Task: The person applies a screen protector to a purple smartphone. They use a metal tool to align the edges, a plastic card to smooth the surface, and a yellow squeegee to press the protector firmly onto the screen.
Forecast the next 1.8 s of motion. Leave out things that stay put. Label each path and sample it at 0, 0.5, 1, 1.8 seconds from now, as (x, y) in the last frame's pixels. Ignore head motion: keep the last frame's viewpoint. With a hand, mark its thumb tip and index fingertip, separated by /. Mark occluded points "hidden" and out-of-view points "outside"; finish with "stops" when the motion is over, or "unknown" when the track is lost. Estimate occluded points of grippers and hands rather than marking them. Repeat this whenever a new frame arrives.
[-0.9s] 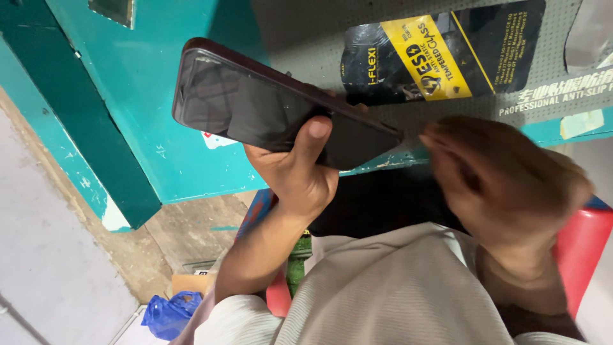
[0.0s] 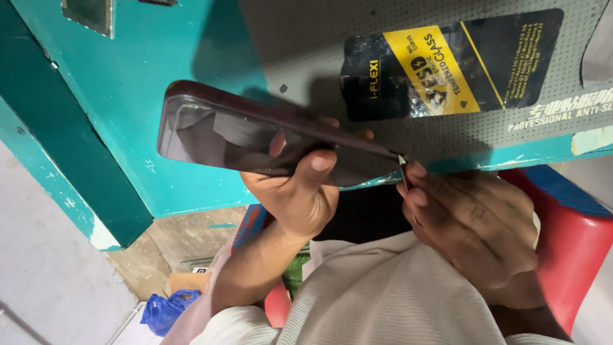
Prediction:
purple smartphone: (278, 136) (279, 140) (278, 149) (279, 153)
thin metal blade tool: (404, 174) (405, 184) (425, 179) (411, 197)
left hand: (325, 151)/(297, 131) (325, 156)/(287, 126) (329, 164)/(326, 146) (325, 174)/(322, 153)
right hand: (408, 183)/(418, 187) (409, 193)/(418, 192) (452, 205)/(447, 185) (409, 203)/(419, 211)

